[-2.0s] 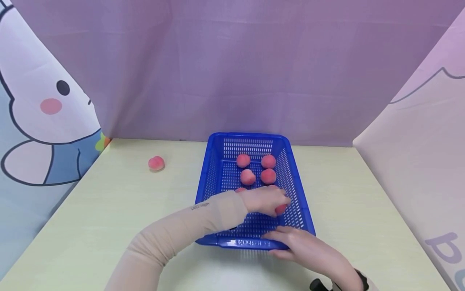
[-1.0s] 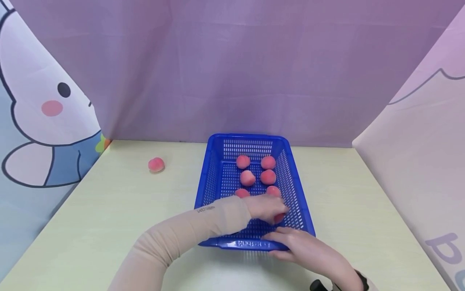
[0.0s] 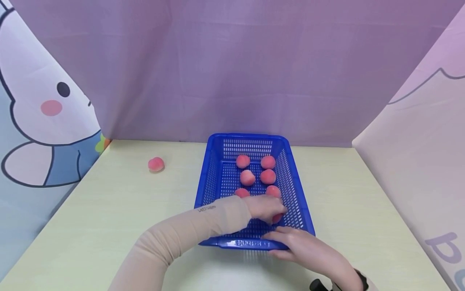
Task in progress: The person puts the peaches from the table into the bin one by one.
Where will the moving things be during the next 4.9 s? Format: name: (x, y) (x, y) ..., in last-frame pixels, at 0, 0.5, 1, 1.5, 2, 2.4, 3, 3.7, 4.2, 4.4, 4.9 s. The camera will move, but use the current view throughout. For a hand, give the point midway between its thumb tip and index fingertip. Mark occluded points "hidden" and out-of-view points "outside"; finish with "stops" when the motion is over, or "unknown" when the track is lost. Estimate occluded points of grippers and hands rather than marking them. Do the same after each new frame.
left hand: (276, 222) (278, 220) (281, 215) (280, 208) (273, 198) (267, 189) (245, 175) (213, 162) (194, 155) (189, 153) (174, 149)

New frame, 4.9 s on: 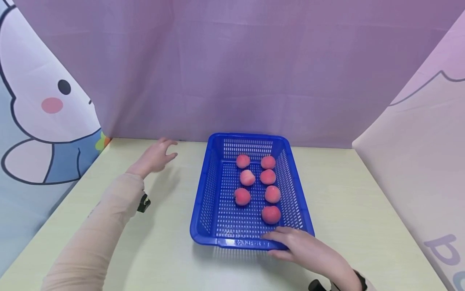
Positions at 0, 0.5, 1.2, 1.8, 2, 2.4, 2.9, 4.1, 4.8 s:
pink peach: (156, 163) (156, 163) (156, 163) (156, 163) (156, 163) (158, 163) (158, 163) (168, 155) (181, 151)
left hand: (175, 148) (170, 151) (166, 155) (163, 158) (162, 159) (160, 161) (160, 162) (169, 154) (183, 151)

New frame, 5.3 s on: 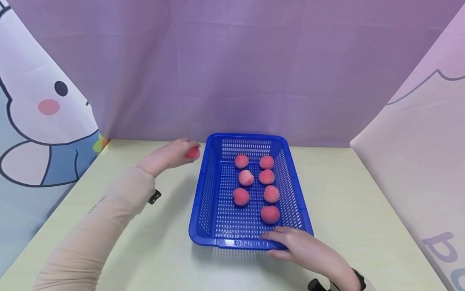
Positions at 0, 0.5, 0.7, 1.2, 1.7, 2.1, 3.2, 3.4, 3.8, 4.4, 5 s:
pink peach: (192, 153) (207, 156) (213, 159) (228, 168) (240, 181) (245, 192) (250, 208) (250, 211) (249, 215) (245, 217) (244, 219)
left hand: (195, 153) (211, 156) (217, 159) (233, 169) (243, 184) (249, 194) (258, 210) (256, 213) (252, 216) (251, 220) (251, 221)

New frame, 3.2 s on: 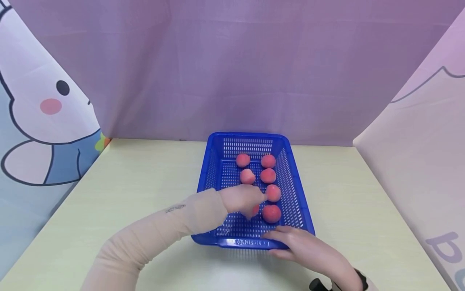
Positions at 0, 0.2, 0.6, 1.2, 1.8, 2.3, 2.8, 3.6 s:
pink peach: (251, 208) (251, 210) (250, 214) (246, 217) (245, 218) (245, 218) (244, 218) (240, 221)
left hand: (260, 209) (257, 212) (254, 215) (252, 219) (252, 220) (251, 220) (247, 223) (248, 222)

